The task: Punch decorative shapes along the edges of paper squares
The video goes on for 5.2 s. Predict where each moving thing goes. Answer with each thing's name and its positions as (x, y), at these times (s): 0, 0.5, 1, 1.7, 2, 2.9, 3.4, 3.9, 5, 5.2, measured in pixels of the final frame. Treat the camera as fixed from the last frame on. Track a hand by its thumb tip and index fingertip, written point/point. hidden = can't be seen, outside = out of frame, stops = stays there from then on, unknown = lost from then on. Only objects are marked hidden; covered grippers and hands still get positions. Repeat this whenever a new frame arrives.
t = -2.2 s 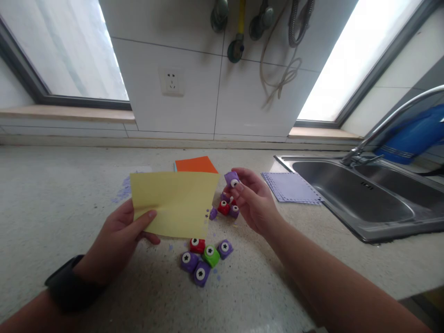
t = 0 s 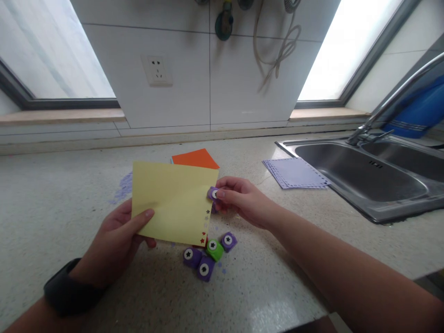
purple craft punch: (214, 194) (208, 202) (207, 205) (206, 206) (206, 206) (206, 209) (207, 208) (208, 206) (217, 194) (218, 198)
right hand: (213, 193)/(214, 193) (206, 202)/(206, 207) (203, 206)/(207, 211) (201, 205)/(206, 211) (201, 206)/(207, 212) (199, 209)/(210, 213) (200, 208)/(211, 213) (201, 208)/(214, 212) (213, 191)/(214, 194) (214, 199)/(213, 199)

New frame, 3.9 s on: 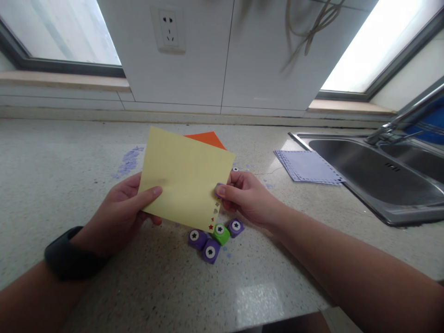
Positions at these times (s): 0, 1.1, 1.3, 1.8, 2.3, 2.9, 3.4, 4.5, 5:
yellow paper square: (187, 178) (180, 177) (183, 177) (185, 179) (173, 170) (136, 153) (160, 176) (178, 195) (178, 196)
purple craft punch: (219, 190) (230, 178) (229, 182) (231, 196) (230, 206) stops
red craft punch: hidden hidden hidden hidden (232, 185) (232, 185) (241, 167) (251, 169) (251, 173)
left hand: (165, 190)/(167, 179) (160, 185)/(161, 173) (159, 184)/(161, 173) (159, 184)/(161, 175) (154, 179)/(155, 168) (143, 178)/(141, 162) (160, 184)/(159, 170) (163, 191)/(163, 185) unknown
right hand: (214, 190)/(226, 196) (228, 174)/(227, 177) (227, 182)/(226, 182) (229, 202)/(227, 199) (234, 190)/(233, 191) (245, 171)/(243, 172) (240, 171)/(241, 167) (253, 192)/(266, 155) (251, 199)/(268, 157)

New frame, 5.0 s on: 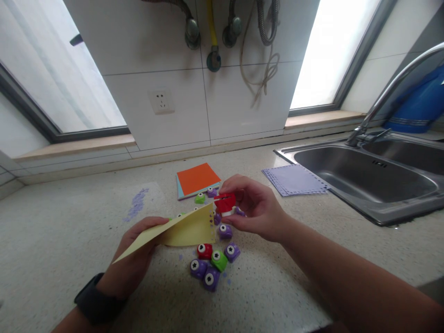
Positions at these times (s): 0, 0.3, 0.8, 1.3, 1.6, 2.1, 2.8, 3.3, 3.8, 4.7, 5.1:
yellow paper square: (177, 230) (177, 231) (183, 230) (181, 221) (181, 220) (181, 219) stops
red craft punch: (225, 203) (224, 205) (222, 204) (217, 204) (214, 206) (213, 214) stops
right hand: (223, 225)/(224, 195) (224, 227)/(223, 196) (220, 224)/(217, 196) (213, 207)/(216, 203) (211, 206)/(213, 211) (208, 214)/(213, 220) (206, 217)/(213, 221) stops

